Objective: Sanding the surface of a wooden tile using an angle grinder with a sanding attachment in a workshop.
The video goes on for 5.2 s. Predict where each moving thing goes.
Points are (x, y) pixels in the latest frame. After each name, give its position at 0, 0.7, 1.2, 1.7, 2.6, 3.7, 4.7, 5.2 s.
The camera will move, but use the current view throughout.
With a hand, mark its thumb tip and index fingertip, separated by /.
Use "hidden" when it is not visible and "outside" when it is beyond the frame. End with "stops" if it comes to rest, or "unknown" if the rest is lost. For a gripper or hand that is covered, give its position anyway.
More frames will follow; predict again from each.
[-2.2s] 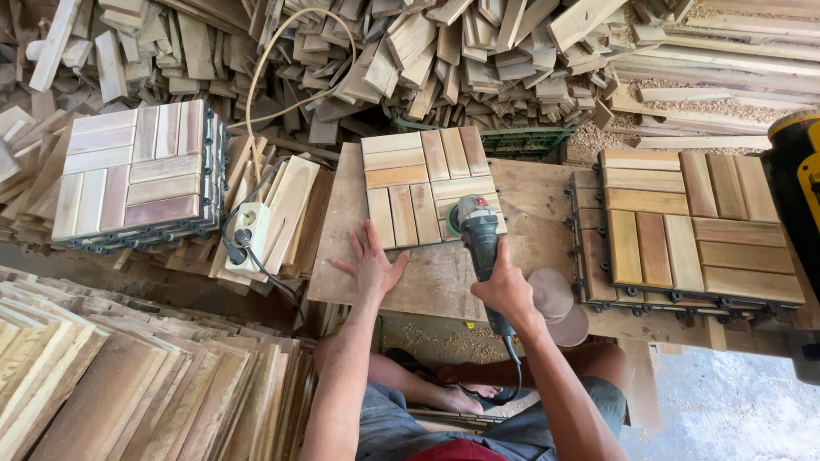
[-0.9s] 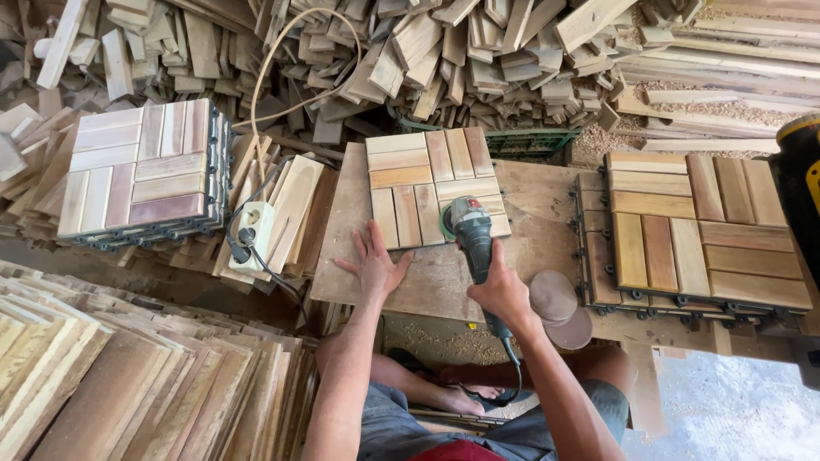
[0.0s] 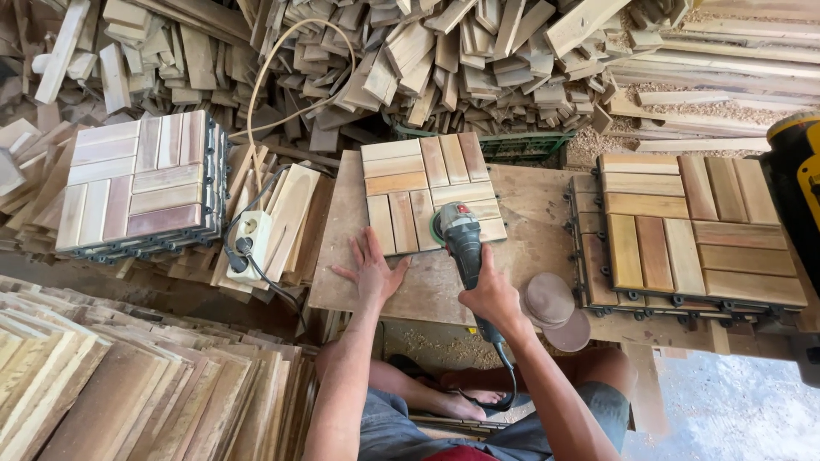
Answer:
grey-blue angle grinder with sanding pad: (464, 245) (491, 241) (470, 244) (497, 242) (484, 242) (495, 242) (501, 243) (502, 242)
right hand: (466, 295)/(485, 246) (484, 292)/(508, 246) (469, 296)/(489, 247) (489, 292)/(514, 246) (479, 291)/(502, 244) (488, 292)/(512, 246) stops

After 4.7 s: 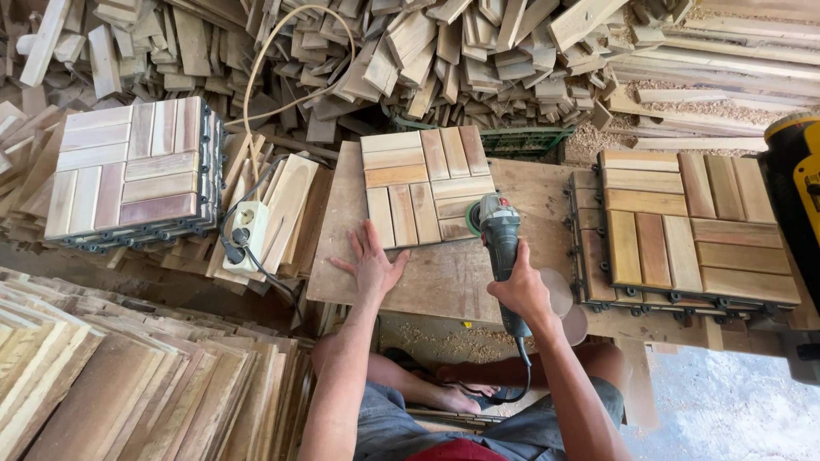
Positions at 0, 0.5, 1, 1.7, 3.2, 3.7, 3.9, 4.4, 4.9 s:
grey-blue angle grinder with sanding pad: (502, 237) (503, 237) (499, 236) (498, 237) (485, 238) (482, 238) (475, 240) (485, 238) (475, 240)
right hand: (494, 288)/(518, 244) (494, 288)/(519, 243) (492, 288)/(517, 241) (490, 289)/(513, 242) (484, 290)/(506, 241) (482, 289)/(502, 241) (476, 292)/(494, 243) (486, 288)/(507, 239) (476, 292)/(495, 241)

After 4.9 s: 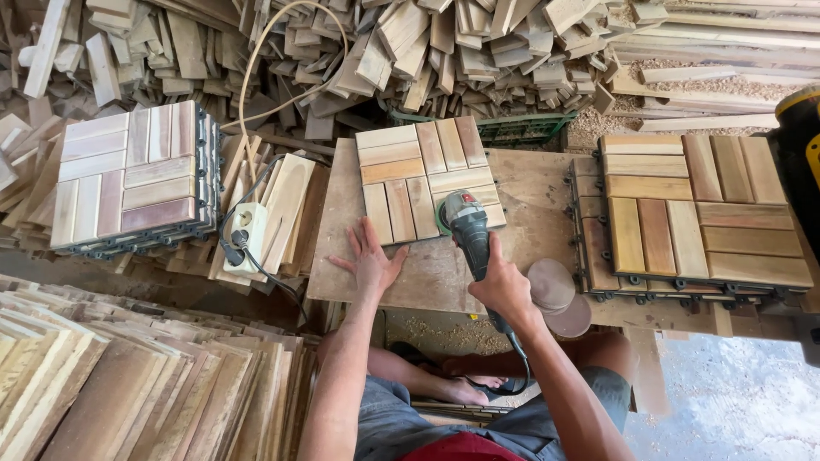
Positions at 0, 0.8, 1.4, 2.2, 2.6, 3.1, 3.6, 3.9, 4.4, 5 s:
grey-blue angle grinder with sanding pad: (471, 234) (513, 227) (489, 229) (515, 230) (516, 238) (453, 248) (506, 244) (524, 238) (515, 222) (461, 225)
right hand: (474, 287)/(492, 235) (508, 276)/(532, 229) (481, 279)/(505, 234) (507, 278)/(533, 231) (506, 289)/(534, 243) (457, 300)/(473, 246) (502, 294)/(527, 245) (515, 288)/(543, 242) (502, 269)/(531, 224) (456, 275)/(477, 224)

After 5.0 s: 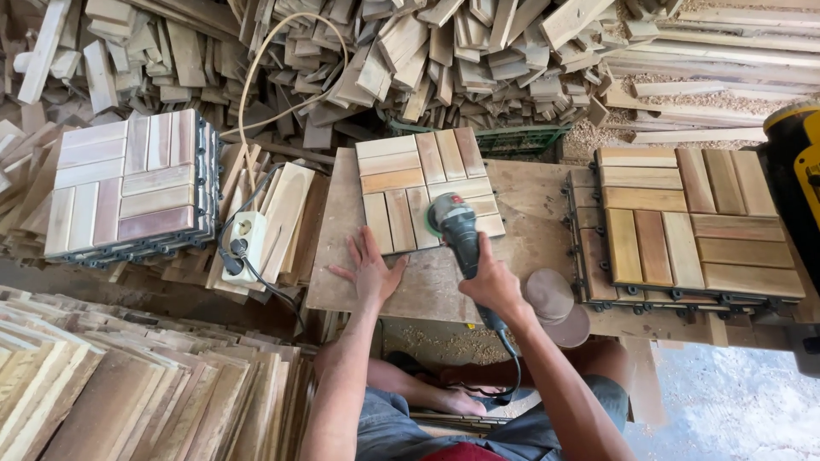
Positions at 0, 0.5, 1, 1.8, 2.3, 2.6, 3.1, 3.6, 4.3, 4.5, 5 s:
grey-blue angle grinder with sanding pad: (461, 236) (513, 230) (514, 229) (469, 224) (504, 219) (460, 223) (499, 212) (468, 219) (505, 213) (518, 219) (533, 250)
right hand: (457, 286)/(477, 234) (500, 279)/(528, 234) (503, 278)/(531, 233) (464, 273)/(485, 225) (491, 266)/(517, 223) (458, 272)/(478, 222) (490, 259)/(516, 216) (462, 267)/(483, 223) (495, 258)/(519, 216) (504, 264)/(533, 222) (514, 298)/(544, 254)

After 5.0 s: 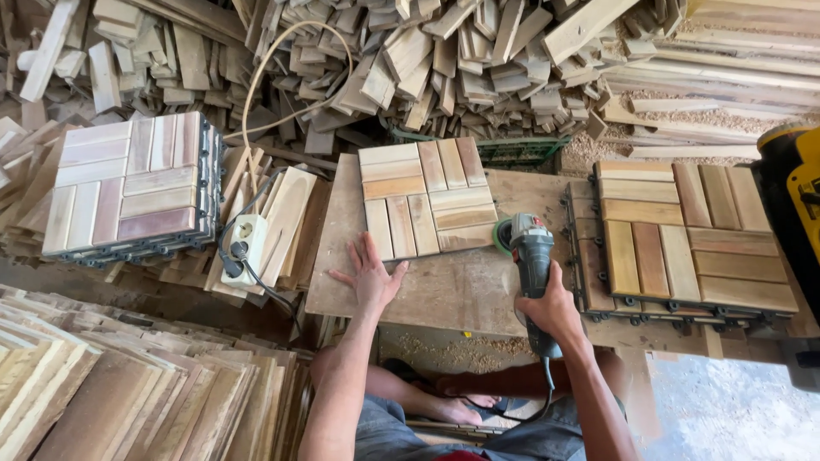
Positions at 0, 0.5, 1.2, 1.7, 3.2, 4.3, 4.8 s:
grey-blue angle grinder with sanding pad: (534, 257) (525, 229) (499, 195) (440, 210) (491, 213) (469, 230) (404, 229)
right hand: (515, 305)/(545, 262) (508, 272)/(537, 233) (487, 239)/(512, 198) (443, 254)/(458, 206) (474, 256)/(505, 216) (453, 277)/(482, 232) (406, 277)/(423, 225)

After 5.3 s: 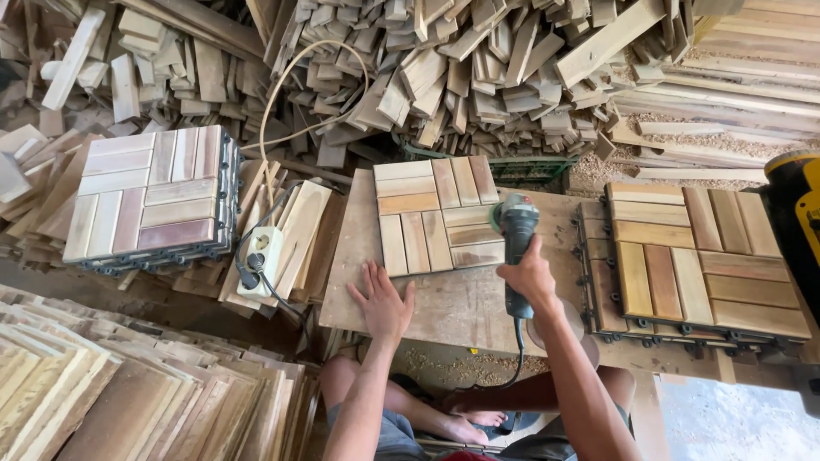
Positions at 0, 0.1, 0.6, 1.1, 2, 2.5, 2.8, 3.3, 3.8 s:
grey-blue angle grinder with sanding pad: (519, 234) (521, 235) (452, 254) (529, 251) (510, 255) (506, 259) (480, 266) (525, 264) (482, 275)
right hand: (498, 272)/(529, 239) (501, 274)/(533, 240) (449, 304)/(468, 253) (511, 292)/(543, 255) (498, 298)/(525, 256) (495, 306)/(522, 263) (478, 315)/(499, 267) (511, 311)/(541, 271) (478, 325)/(500, 276)

